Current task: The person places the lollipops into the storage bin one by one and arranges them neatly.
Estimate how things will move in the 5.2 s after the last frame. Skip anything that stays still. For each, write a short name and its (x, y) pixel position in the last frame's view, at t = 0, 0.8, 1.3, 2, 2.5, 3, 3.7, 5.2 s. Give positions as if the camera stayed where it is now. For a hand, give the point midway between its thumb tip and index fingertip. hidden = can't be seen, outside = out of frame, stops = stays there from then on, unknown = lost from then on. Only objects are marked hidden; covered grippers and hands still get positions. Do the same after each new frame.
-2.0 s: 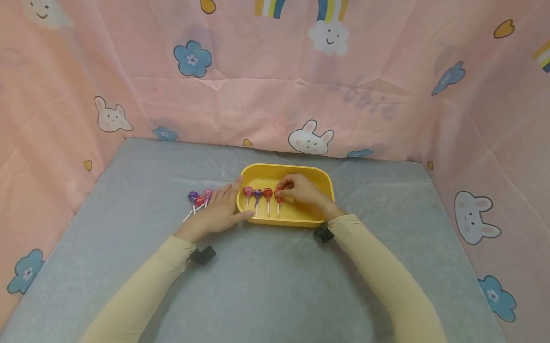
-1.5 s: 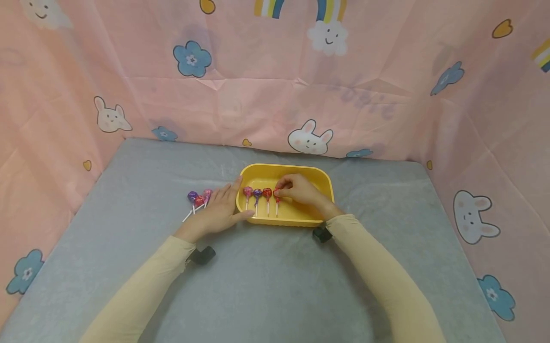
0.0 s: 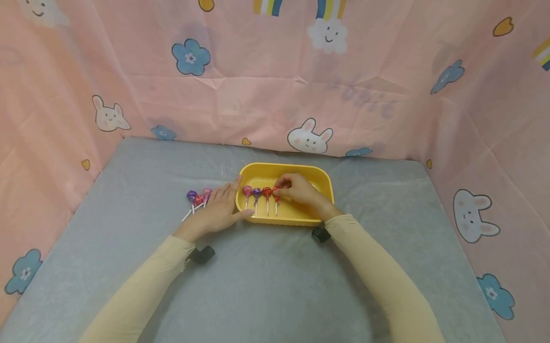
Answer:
right hand: (282, 189) (282, 190) (282, 189) (283, 189) (284, 188) (289, 186) (310, 177) (330, 192)

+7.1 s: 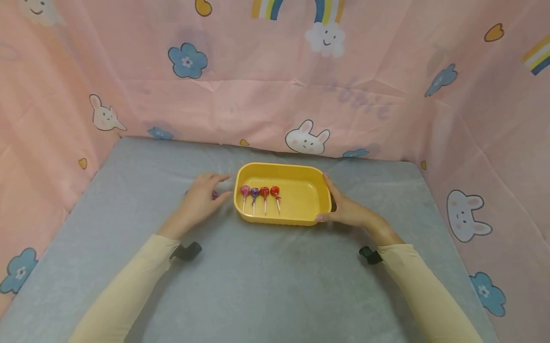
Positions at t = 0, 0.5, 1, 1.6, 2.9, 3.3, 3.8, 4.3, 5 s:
purple lollipop: (214, 196) (213, 197) (212, 198) (214, 200) (217, 196) (220, 194) (224, 192) (235, 188) (251, 185)
left hand: (240, 185) (227, 190) (224, 192) (227, 196) (225, 191) (229, 188) (234, 184) (244, 181) (262, 178)

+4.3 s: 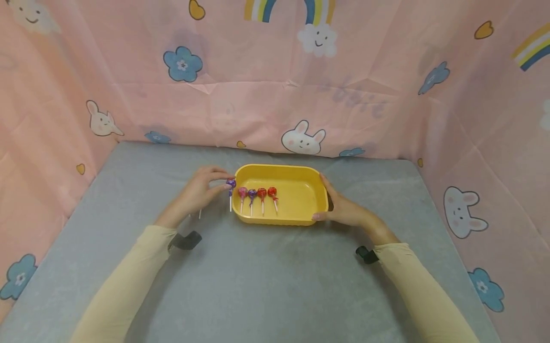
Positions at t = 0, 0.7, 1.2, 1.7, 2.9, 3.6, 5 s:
purple lollipop: (231, 190) (248, 186) (263, 185) (273, 183) (284, 185) (285, 191) (282, 196)
left hand: (241, 182) (259, 179) (273, 178) (282, 177) (294, 179) (295, 185) (293, 190)

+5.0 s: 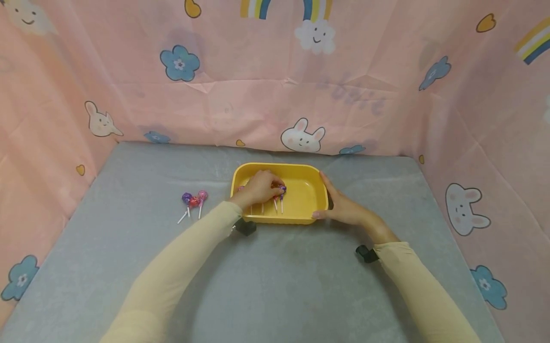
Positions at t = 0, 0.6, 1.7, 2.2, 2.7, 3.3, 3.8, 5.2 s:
left hand: (293, 188) (292, 189) (291, 187) (290, 183) (277, 178) (240, 174) (222, 179) (214, 192)

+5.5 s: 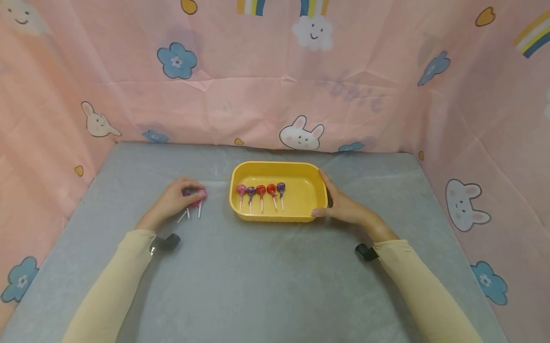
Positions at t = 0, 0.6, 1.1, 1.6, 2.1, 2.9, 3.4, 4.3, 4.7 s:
pink lollipop: (201, 198) (201, 199) (203, 199) (205, 197) (209, 191) (221, 179) (229, 175) (245, 164) (254, 162)
left hand: (214, 192) (214, 194) (214, 195) (216, 193) (218, 188) (231, 174) (241, 169) (258, 159) (266, 157)

